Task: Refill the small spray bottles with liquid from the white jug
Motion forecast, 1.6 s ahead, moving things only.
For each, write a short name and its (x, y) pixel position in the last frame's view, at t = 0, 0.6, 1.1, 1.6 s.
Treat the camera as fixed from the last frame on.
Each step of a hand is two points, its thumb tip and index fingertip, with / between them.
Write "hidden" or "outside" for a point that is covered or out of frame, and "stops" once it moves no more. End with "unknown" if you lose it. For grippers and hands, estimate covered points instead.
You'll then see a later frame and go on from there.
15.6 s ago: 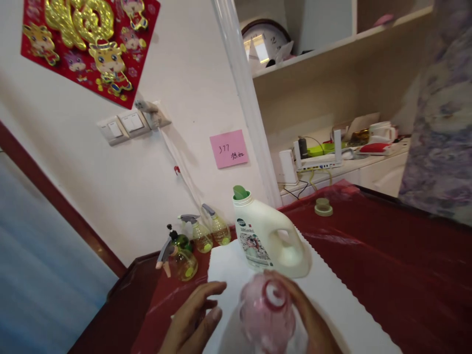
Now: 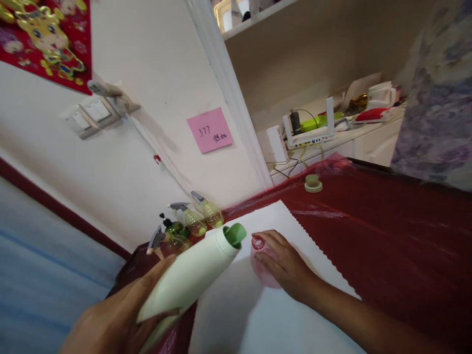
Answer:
white detergent jug: hidden (172, 273) (192, 267) (194, 266)
pink translucent spray bottle: (265, 264) (234, 290) (233, 287) (230, 282)
right hand: (257, 250)/(250, 239) (260, 255)/(255, 243) (262, 255)/(259, 242) (262, 277)/(256, 239)

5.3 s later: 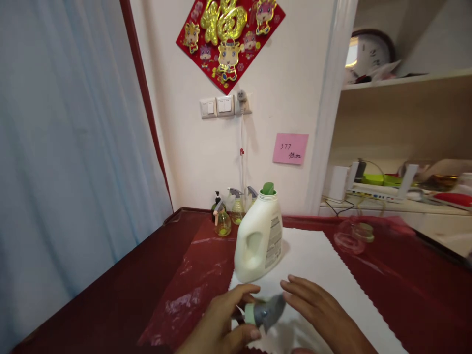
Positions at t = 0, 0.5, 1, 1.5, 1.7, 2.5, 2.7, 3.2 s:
gray and green spray head with tube: (264, 313) (387, 288) (410, 188) (370, 199) (367, 201) (354, 210) stops
left hand: (259, 332)/(260, 290) (340, 335)/(326, 270) (373, 307)/(367, 284) (355, 268)/(357, 257) (351, 247)/(350, 237) (362, 215)/(355, 210) (362, 212)/(353, 211) (364, 212)/(357, 210)
right hand: (292, 342)/(282, 299) (370, 300)/(355, 273) (398, 190)/(393, 179) (369, 200)/(360, 190) unknown

